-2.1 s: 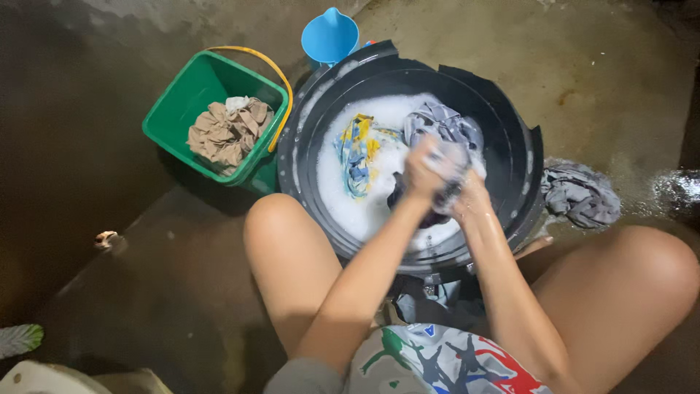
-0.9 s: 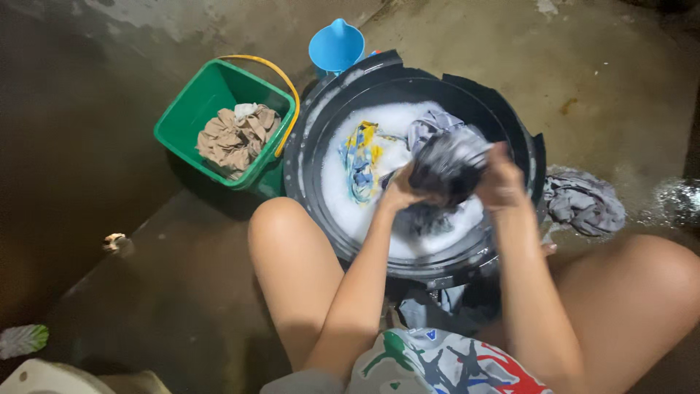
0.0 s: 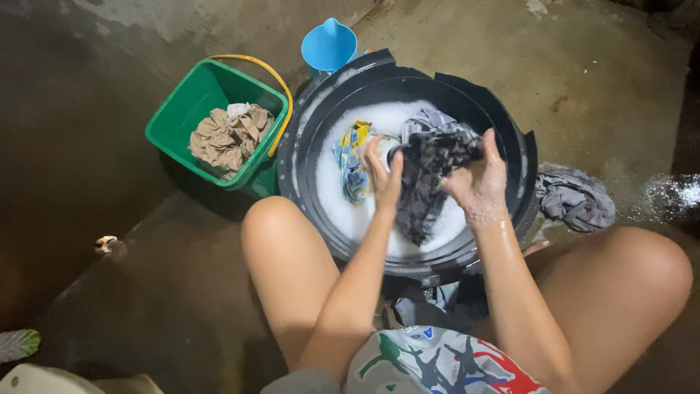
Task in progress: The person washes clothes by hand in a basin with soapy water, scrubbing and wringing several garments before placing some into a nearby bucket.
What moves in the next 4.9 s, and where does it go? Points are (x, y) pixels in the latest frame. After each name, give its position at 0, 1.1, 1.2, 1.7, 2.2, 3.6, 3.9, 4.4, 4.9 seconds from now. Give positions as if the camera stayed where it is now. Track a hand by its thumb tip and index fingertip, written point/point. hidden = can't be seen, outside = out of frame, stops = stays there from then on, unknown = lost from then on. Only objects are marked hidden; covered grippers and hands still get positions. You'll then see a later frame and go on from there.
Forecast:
black garment with red and white print: (429, 175) (424, 183) (429, 186) (455, 152) (434, 193) (421, 184) (436, 196) (453, 157) (426, 199)
left hand: (408, 160)/(391, 144) (409, 157)/(416, 156) (442, 160)/(447, 156) (407, 180)/(400, 160) (443, 171)/(433, 156) (397, 170)/(396, 167) (458, 168)/(461, 161) (388, 168)/(390, 155) (418, 162)/(423, 159)
right hand: (489, 129)/(451, 131) (433, 188)/(434, 184) (421, 198)/(425, 196) (525, 115)/(513, 116) (447, 170)/(440, 167) (451, 163)/(448, 163) (427, 191)/(429, 185) (531, 110)/(508, 105) (429, 171)/(424, 171)

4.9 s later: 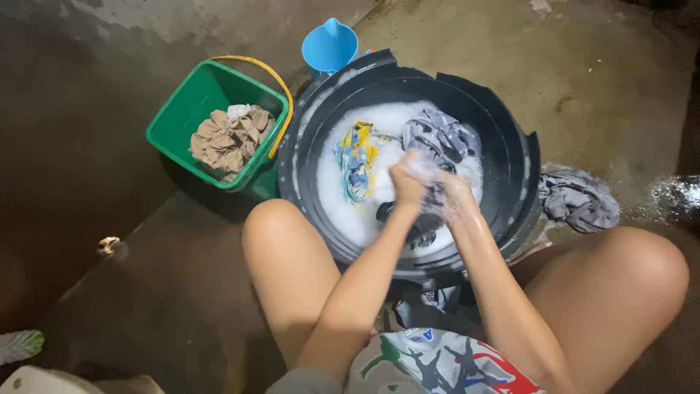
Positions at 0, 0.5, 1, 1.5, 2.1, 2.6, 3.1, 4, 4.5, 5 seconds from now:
black garment with red and white print: (429, 199) (420, 200) (445, 197) (422, 195) (423, 208) (444, 194) (428, 197) (424, 208) (418, 237) (427, 219)
left hand: (421, 162)/(426, 159) (420, 154)/(434, 131) (435, 168)/(443, 162) (400, 158)/(393, 155) (426, 187)/(426, 157) (443, 153)/(451, 150) (408, 142)/(411, 136) (406, 194)/(392, 177) (396, 189)/(387, 172) (418, 197)/(410, 180)
right hand: (432, 170)/(427, 170) (422, 185)/(421, 167) (467, 154)/(463, 156) (444, 165)/(446, 165) (424, 160)/(438, 174) (454, 162)/(450, 169) (442, 164)/(435, 170) (412, 191)/(417, 183) (415, 204)/(418, 195) (415, 193)/(420, 180)

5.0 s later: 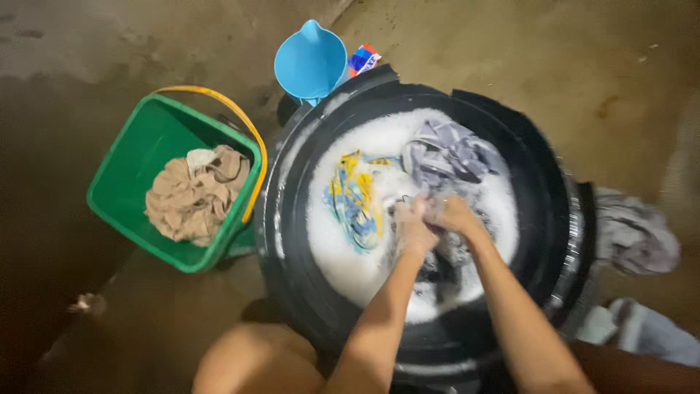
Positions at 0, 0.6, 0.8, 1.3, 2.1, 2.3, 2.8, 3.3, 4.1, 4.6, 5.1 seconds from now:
black garment with red and white print: (440, 254) (535, 207) (482, 223) (448, 264) (470, 250) (484, 261) (491, 249) (537, 232) (413, 190) (206, 167) (204, 169)
left hand: (429, 228)/(419, 205) (531, 234)/(561, 205) (456, 241)/(472, 211) (430, 229)/(445, 224) (430, 229)/(455, 221) (425, 230)/(459, 222) (438, 219)/(448, 207) (572, 263)/(564, 252) (391, 157)/(380, 167) (231, 173)/(238, 169) (388, 247)/(382, 205)
right hand: (425, 222)/(431, 203) (456, 243)/(467, 217) (466, 243)/(471, 223) (449, 272)/(438, 252) (501, 228)/(466, 218) (588, 242)/(516, 196) (558, 203)/(536, 199) (488, 157)/(470, 165) (434, 160)/(402, 171) (270, 164)/(261, 170) (426, 202)/(419, 199)

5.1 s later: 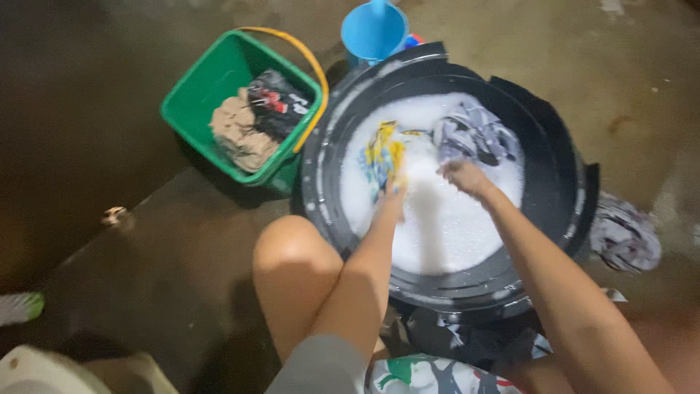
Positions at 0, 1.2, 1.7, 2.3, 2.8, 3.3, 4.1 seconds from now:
small plain black garment: hidden (479, 176) (520, 188) (445, 181) (436, 219) (489, 188) (457, 181)
yellow and blue patterned garment: (383, 156) (493, 225) stops
left hand: (402, 218)/(402, 180) (435, 150)/(428, 138) (522, 171)/(507, 166) (395, 191)/(384, 190) (457, 201)/(461, 199) (491, 188)/(489, 178) (423, 158)/(426, 152)
right hand: (446, 175)/(439, 173) (520, 160)/(516, 157) (488, 174)/(484, 168) (493, 186)/(492, 189) (441, 234)/(445, 236) (517, 169)/(499, 165) (494, 188)/(511, 172)

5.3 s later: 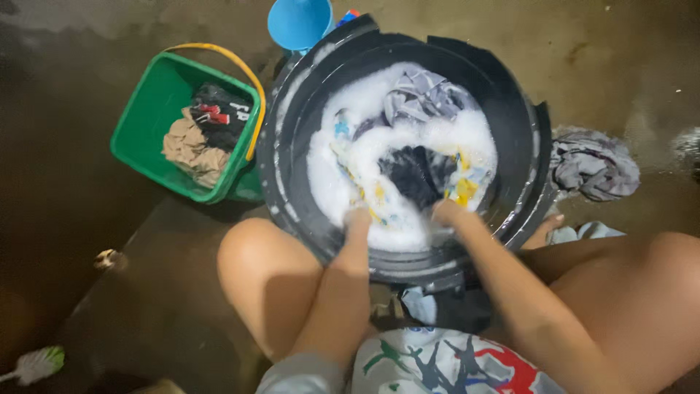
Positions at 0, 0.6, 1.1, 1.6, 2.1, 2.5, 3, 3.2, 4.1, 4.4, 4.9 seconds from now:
small plain black garment: (418, 175) (418, 185) (443, 183) (420, 192) (433, 160) (442, 171) (420, 150) (412, 170) (446, 165) (427, 194) (420, 210)
left hand: (370, 210)/(364, 210) (421, 174)/(415, 153) (450, 143)/(437, 134) (420, 141)/(408, 125) (408, 153)/(408, 132) (436, 140)/(432, 136) (359, 146)/(355, 146) (371, 217)/(367, 218) (404, 158)/(398, 142) (462, 160)/(459, 146) (422, 150)/(422, 148)
right hand: (426, 218)/(427, 214) (428, 165)/(422, 155) (427, 162)/(421, 141) (416, 172)/(415, 169) (466, 120)/(438, 131) (451, 144)/(447, 142) (459, 142)/(470, 147) (426, 202)/(437, 204) (493, 109)/(482, 116) (439, 151)/(426, 153) (404, 199)/(408, 188)

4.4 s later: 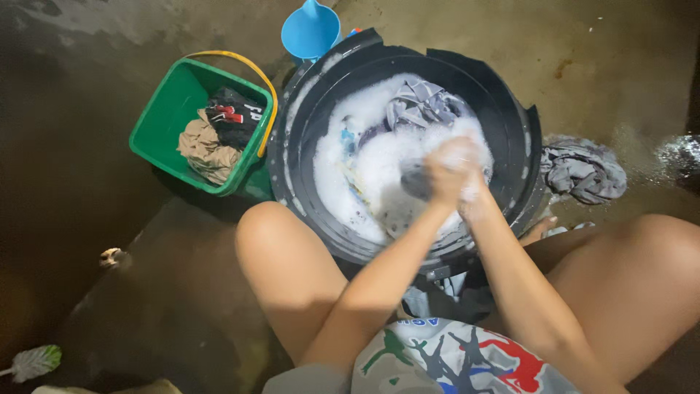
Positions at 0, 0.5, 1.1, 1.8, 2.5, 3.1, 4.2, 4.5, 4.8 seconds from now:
small plain black garment: (429, 178) (421, 197) (429, 147) (422, 176) (435, 167) (420, 190) (416, 185) (427, 190) (434, 164)
left hand: (461, 148)/(459, 136) (425, 141)/(424, 140) (378, 139)/(388, 137) (387, 148)/(397, 142) (424, 161)/(420, 143) (459, 156)/(455, 162) (455, 149)/(442, 141) (478, 172)/(466, 169) (420, 151)/(414, 160)
right hand: (442, 135)/(429, 139) (407, 185)/(410, 177) (483, 110)/(473, 109) (431, 135)/(423, 138) (454, 136)/(448, 130) (443, 147)/(429, 150) (438, 152)/(426, 151) (435, 155)/(433, 149) (424, 174)/(438, 127)

